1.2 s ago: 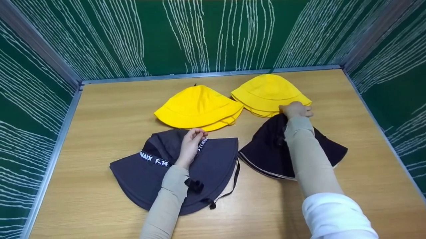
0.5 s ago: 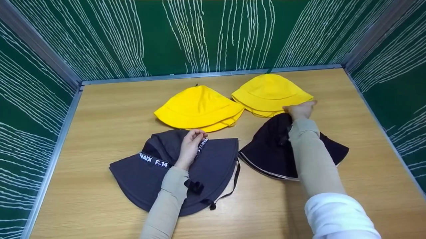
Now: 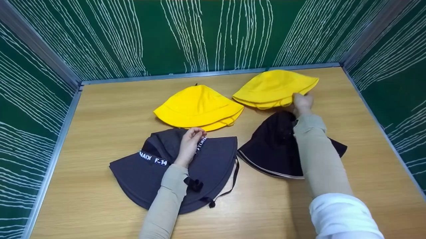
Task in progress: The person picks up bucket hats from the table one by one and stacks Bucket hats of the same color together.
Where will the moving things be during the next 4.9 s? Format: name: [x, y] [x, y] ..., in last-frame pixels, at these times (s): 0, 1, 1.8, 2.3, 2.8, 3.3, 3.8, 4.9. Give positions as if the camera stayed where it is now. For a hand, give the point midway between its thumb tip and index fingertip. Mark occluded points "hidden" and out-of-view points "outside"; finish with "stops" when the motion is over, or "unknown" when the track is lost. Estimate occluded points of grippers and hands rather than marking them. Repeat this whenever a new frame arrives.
yellow bucket hat: [275, 88] [258, 83] [238, 106] [230, 115] [222, 129] [222, 131] [210, 111] [196, 95]
left hand: [212, 130] [209, 116] [218, 119] [211, 125] [197, 135] [187, 140] [172, 120] [166, 97]
right hand: [307, 92] [297, 84] [281, 108] [287, 101] [270, 121] [269, 121] [262, 106] [244, 92]

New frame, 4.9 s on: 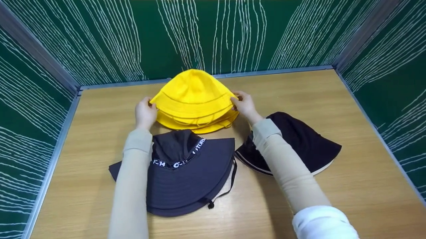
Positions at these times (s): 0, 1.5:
yellow bucket hat: [194, 98] [196, 109]
left hand: [163, 100] [166, 116]
right hand: [240, 94] [243, 114]

